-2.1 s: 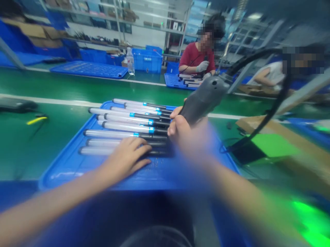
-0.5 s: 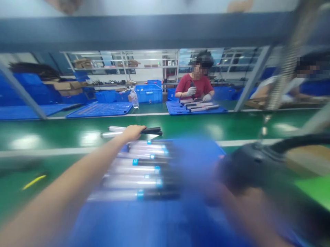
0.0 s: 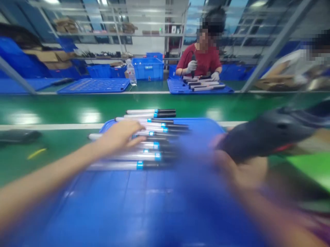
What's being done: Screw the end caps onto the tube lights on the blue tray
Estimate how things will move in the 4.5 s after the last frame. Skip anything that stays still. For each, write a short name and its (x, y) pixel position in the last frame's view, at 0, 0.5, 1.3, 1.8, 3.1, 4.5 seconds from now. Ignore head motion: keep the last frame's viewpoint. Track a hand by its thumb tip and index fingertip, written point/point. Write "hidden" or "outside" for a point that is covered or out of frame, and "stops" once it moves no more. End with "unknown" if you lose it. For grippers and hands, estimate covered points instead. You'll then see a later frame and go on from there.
grey corded electric screwdriver: (260, 137) (245, 127) (242, 130) (214, 130) (223, 140) (227, 128)
tube light with black handle: (131, 165) (129, 180) (137, 186) (132, 185) (134, 184) (130, 193)
tube light with black handle: (147, 157) (143, 164) (144, 170) (140, 170) (140, 167) (140, 176)
tube light with black handle: hidden (133, 170) (133, 170) (133, 170) (133, 170) (126, 176)
left hand: (146, 136)/(145, 129) (146, 178)/(150, 159) (161, 183)/(168, 172) (161, 183)/(171, 173) (162, 184)/(172, 171) (164, 189)/(163, 168)
right hand: (210, 148)/(210, 145) (209, 140)/(215, 134) (204, 145)/(210, 140) (183, 143)/(187, 144) (184, 158)/(186, 155) (190, 147)/(201, 137)

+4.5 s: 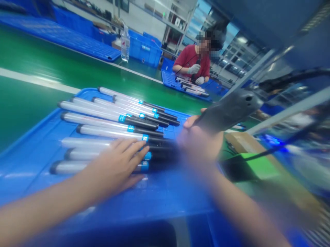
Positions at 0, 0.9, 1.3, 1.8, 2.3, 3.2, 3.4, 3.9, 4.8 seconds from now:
grey corded electric screwdriver: (224, 114) (197, 105) (193, 101) (210, 99) (209, 107) (209, 115) (231, 96) (197, 98) (199, 104)
tube light with black handle: (113, 167) (122, 173) stops
tube light with black handle: (121, 155) (122, 155) (123, 156) (122, 156) (122, 155) (122, 155) (124, 154) (125, 158) (124, 161)
tube light with black handle: (119, 144) (115, 146) (116, 146) (115, 147) (116, 146) (117, 147) (118, 145) (116, 147) (114, 150)
tube light with black handle: (126, 134) (126, 134) (126, 134) (126, 134) (126, 134) (126, 134) (125, 135) (121, 138) (121, 141)
left hand: (145, 169)/(146, 150) (146, 171)/(147, 152) (146, 171)/(147, 152) (146, 170)/(146, 151) (144, 169)/(146, 152) (150, 173)/(150, 155) (148, 152)/(145, 136) (143, 152)/(142, 138) (143, 154)/(141, 140)
right hand: (189, 127)/(198, 121) (170, 114)/(180, 114) (172, 110)/(180, 111) (181, 108)/(191, 107) (188, 128)/(185, 116) (172, 135)/(173, 137) (193, 110)/(200, 111) (175, 106)/(184, 104) (169, 114)/(174, 121)

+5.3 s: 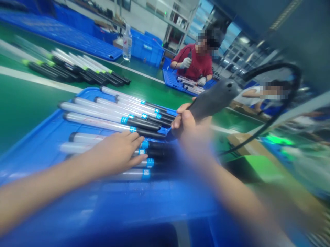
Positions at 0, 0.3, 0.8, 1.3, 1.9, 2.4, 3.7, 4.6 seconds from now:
grey corded electric screwdriver: (210, 102) (192, 102) (187, 103) (191, 99) (185, 92) (179, 92) (198, 94) (199, 99)
tube light with black handle: (114, 126) (114, 126) (110, 130) (109, 131) (109, 133) (107, 133) (110, 134) (116, 133)
left hand: (145, 154)/(143, 141) (145, 154)/(144, 139) (145, 153)/(143, 133) (145, 155)/(142, 143) (146, 156)/(143, 141) (146, 156)/(142, 142) (141, 138)/(144, 134) (143, 180)/(146, 178)
right hand: (182, 109)/(191, 109) (167, 111)/(174, 109) (167, 111)/(174, 108) (170, 103)/(176, 103) (162, 101)/(171, 97) (158, 100)/(167, 99) (172, 100)/(177, 100) (173, 105)/(179, 105)

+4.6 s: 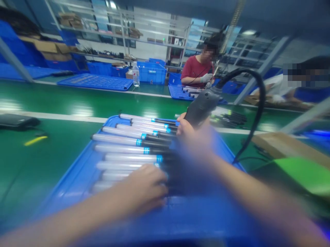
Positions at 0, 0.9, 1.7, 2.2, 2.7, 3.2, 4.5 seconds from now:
grey corded electric screwdriver: (201, 110) (169, 106) (172, 102) (181, 98) (175, 103) (174, 103) (187, 94)
tube light with black handle: (137, 134) (137, 134) (137, 134) (135, 135) (134, 136) (133, 136) (129, 138)
left hand: (163, 193)/(166, 191) (146, 150)/(147, 144) (146, 150)/(147, 143) (148, 138)/(147, 140) (149, 140)/(153, 138) (150, 140)/(153, 138) (149, 139)/(147, 143)
right hand: (178, 120)/(184, 118) (153, 116)/(161, 113) (154, 112)/(161, 110) (163, 108)/(169, 105) (160, 110)/(165, 108) (159, 111)/(166, 109) (172, 101)/(178, 100)

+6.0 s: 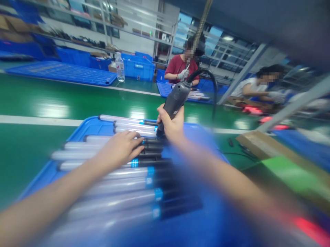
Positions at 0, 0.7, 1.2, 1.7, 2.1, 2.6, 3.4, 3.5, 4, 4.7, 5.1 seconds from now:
grey corded electric screwdriver: (174, 103) (173, 100) (207, 98) (204, 104) (189, 102) (190, 102) (191, 96) (185, 97) (192, 101) (188, 103) (196, 99)
left hand: (144, 146)/(143, 140) (143, 146)/(143, 141) (167, 150)/(163, 154) (157, 136)/(158, 133) (159, 138)/(159, 136) stops
right hand: (160, 109)/(167, 106) (159, 106)/(167, 104) (185, 105)/(184, 106) (188, 110)/(193, 109) (176, 106)/(182, 105) (177, 107)/(183, 106) (173, 104)/(180, 102) (170, 105)/(177, 102) (178, 105)/(184, 104) (175, 107)/(182, 106) (181, 102)/(186, 102)

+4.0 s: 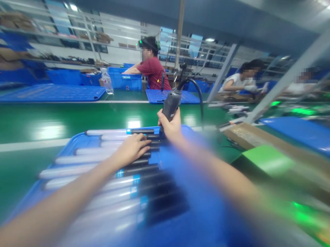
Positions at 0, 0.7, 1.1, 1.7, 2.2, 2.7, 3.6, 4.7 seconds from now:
grey corded electric screwdriver: (171, 107) (168, 110) (173, 105) (176, 111) (175, 109) (169, 104) (165, 104) (182, 103)
left hand: (149, 147)/(151, 142) (149, 147)/(151, 143) (149, 147)/(152, 143) (157, 140)/(157, 141) (140, 135)/(142, 133) (139, 142)/(141, 140) (139, 142)/(141, 139) (131, 136)/(131, 135)

